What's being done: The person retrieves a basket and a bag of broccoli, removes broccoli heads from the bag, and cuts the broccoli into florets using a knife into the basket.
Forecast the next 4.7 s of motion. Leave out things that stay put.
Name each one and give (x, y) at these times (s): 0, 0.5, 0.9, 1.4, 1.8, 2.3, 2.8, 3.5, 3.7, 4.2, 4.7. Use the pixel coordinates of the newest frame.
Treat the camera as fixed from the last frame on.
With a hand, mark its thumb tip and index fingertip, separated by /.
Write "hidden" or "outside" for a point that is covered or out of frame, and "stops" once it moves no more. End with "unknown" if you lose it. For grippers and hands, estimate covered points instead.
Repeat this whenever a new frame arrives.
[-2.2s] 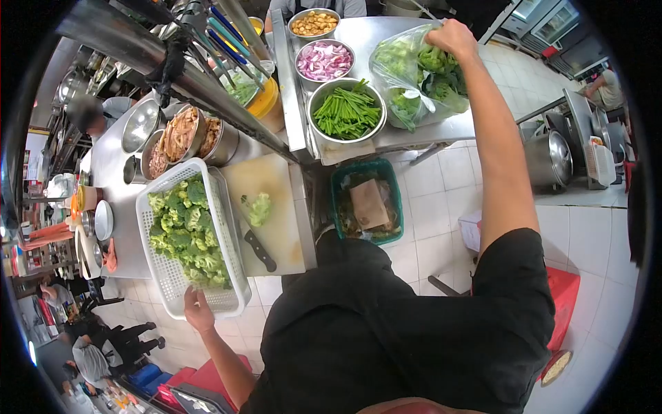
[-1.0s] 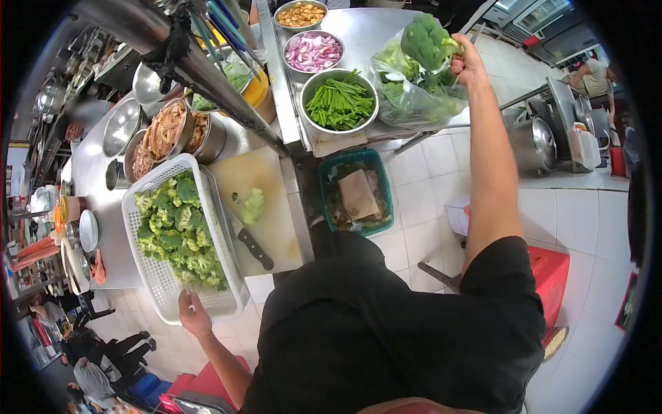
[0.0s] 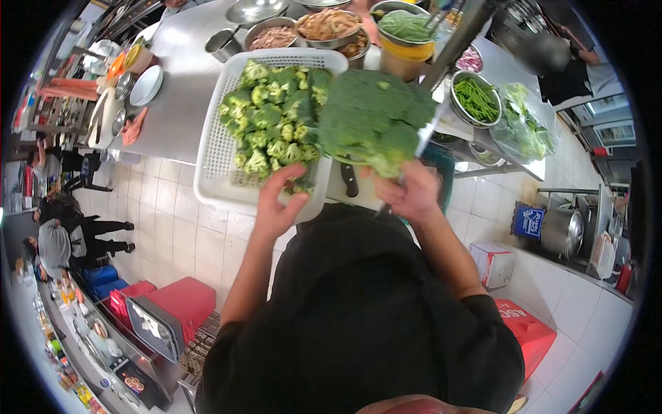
large broccoli head: (375, 122) (231, 157) (214, 151) (226, 148) (238, 143) (233, 144) (248, 156) (251, 160) (242, 161) (242, 159) (241, 155)
slim steel knife: (422, 145) (267, 159) (261, 166) (269, 137) (302, 118) (280, 132) (274, 143) (267, 157) (261, 141) (260, 161) (265, 157)
left hand: (303, 192)/(298, 171) (236, 186)/(249, 180) (224, 174)/(225, 166) (231, 162)/(212, 157) (236, 145)/(216, 134) (226, 148)/(211, 142) (247, 168)/(236, 166) (247, 172)/(235, 169) (230, 166)/(224, 168) (228, 165)/(228, 166) (227, 159)/(229, 160)
right hand: (407, 157)/(370, 156) (255, 174)/(254, 194) (257, 171)/(267, 172) (283, 143)/(279, 158) (309, 115)/(291, 133) (288, 136)/(279, 148) (260, 157)/(274, 136) (262, 152)/(276, 136) (268, 152)/(286, 132) (257, 161)/(269, 141) (244, 153)/(258, 146)

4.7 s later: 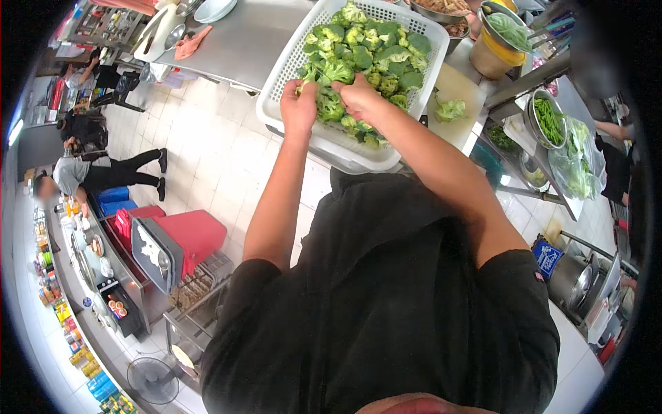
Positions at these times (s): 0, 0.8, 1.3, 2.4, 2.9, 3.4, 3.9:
slim steel knife: (353, 93) (366, 88) (341, 102) (380, 72) (353, 95) (353, 99) (353, 103)
left hand: (312, 83)/(311, 85) (300, 83)/(285, 90) (303, 84)/(307, 85) (319, 88)/(319, 87) (325, 92)/(321, 87) (324, 93)/(317, 87) (309, 88)/(318, 90)
right hand: (332, 83)/(344, 82) (372, 92)/(376, 89) (344, 94)/(360, 75) (372, 76)/(391, 63) (353, 90)/(369, 71) (342, 83)/(362, 76) (356, 95)/(372, 79)

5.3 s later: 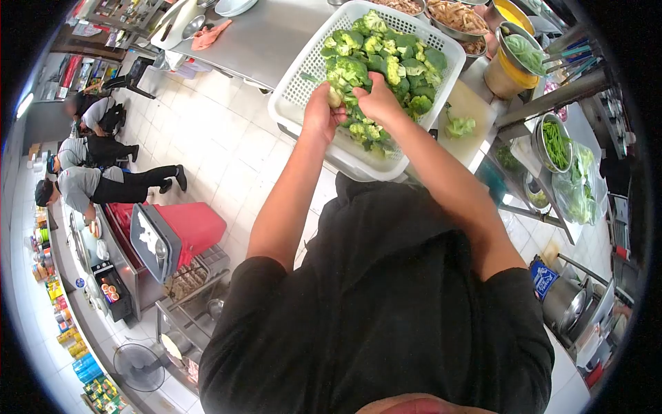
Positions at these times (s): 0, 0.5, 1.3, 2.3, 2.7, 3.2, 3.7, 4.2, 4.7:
large broccoli head: (345, 81) (357, 81) (345, 94) (356, 96) (354, 87) (361, 91) (362, 89) (346, 101) (342, 100)
slim steel knife: hidden (386, 88) (349, 100) (362, 97) (459, 116) (502, 187) (462, 153) (383, 102) (372, 77)
left hand: (325, 84)/(339, 90) (338, 82)/(336, 85) (320, 88)/(339, 89) (348, 101)/(361, 105) (346, 101)/(336, 88) (350, 106)/(341, 90) (352, 105)/(346, 96) (329, 100)/(319, 100) (317, 90)/(327, 95)
right hand: (355, 90)/(372, 75) (378, 86)/(382, 85) (361, 109)/(376, 83) (373, 107)/(375, 93) (459, 128)/(462, 119) (501, 193)/(501, 198) (491, 158)/(493, 151) (385, 119)/(391, 105) (361, 83)/(365, 84)

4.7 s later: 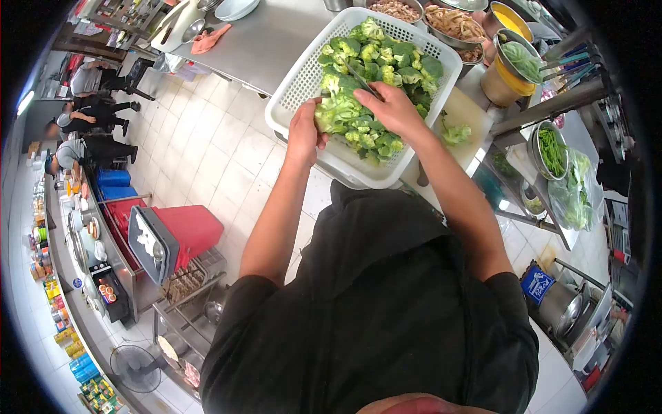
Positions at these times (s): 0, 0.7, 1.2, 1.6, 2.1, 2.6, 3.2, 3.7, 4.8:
large broccoli head: (337, 110) (340, 89) (324, 86) (333, 89) (328, 92) (347, 106) (352, 115) (353, 109) (339, 111)
slim steel knife: (367, 87) (352, 106) (362, 95) (344, 101) (361, 86) (357, 110) (370, 102) hidden (349, 113)
left hand: (313, 100)/(323, 104) (328, 96)/(329, 99) (323, 101)/(314, 98) (326, 105)/(318, 99) (325, 111)/(313, 103) (343, 128)/(335, 115) (342, 126)/(334, 114) (347, 125)/(337, 113) (318, 116)/(337, 116)
right hand: (355, 94)/(360, 93) (355, 108)/(377, 87) (364, 102)/(374, 91) (350, 103)/(367, 83) (361, 93)/(374, 85) (360, 115)/(373, 95) (374, 105)/(378, 110) (364, 115)/(378, 105) (355, 115)/(375, 95)

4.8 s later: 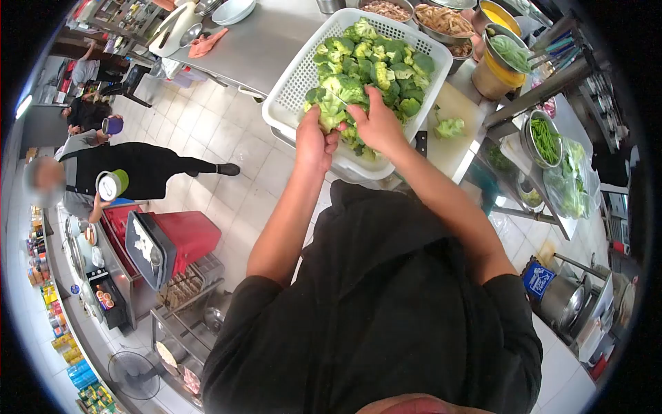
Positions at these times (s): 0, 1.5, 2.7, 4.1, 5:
slim steel knife: (345, 106) (357, 94) (357, 99) (347, 90) (351, 95)
right hand: (352, 107)/(369, 88) (363, 100)/(364, 98) (356, 105)/(363, 90) (359, 100)/(371, 67) (362, 104)/(368, 77)

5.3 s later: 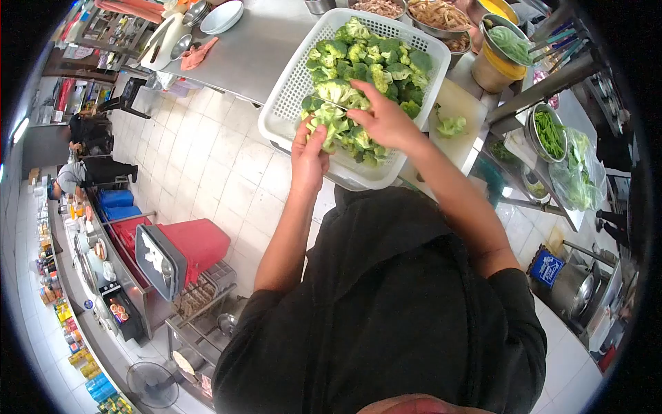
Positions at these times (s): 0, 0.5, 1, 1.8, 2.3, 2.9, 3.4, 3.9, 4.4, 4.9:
large broccoli head: (329, 112) (347, 110) (349, 113) (353, 113) (330, 122) (327, 125) (316, 129) (314, 137) (315, 145) (340, 146)
slim steel knife: (339, 107) (383, 77) (392, 81) (403, 85) (349, 109) (339, 113) (344, 126) (331, 127) (342, 139) (357, 127)
left hand: (321, 126)/(319, 114) (355, 142)/(323, 108) (352, 149)/(347, 116) (347, 146)/(323, 111) (343, 143)/(318, 115) (335, 148)/(316, 123) (320, 152)/(304, 129) (319, 159)/(305, 133) (321, 162)/(309, 135) (346, 164)/(330, 124)
right hand: (351, 110)/(354, 84) (359, 98)/(357, 84) (365, 102)/(363, 86) (372, 103)/(368, 83) (359, 120)/(372, 91) (350, 117)/(361, 88) (352, 130)/(359, 114) (339, 129)/(348, 144) (338, 130)/(341, 145) (344, 147)/(347, 137)

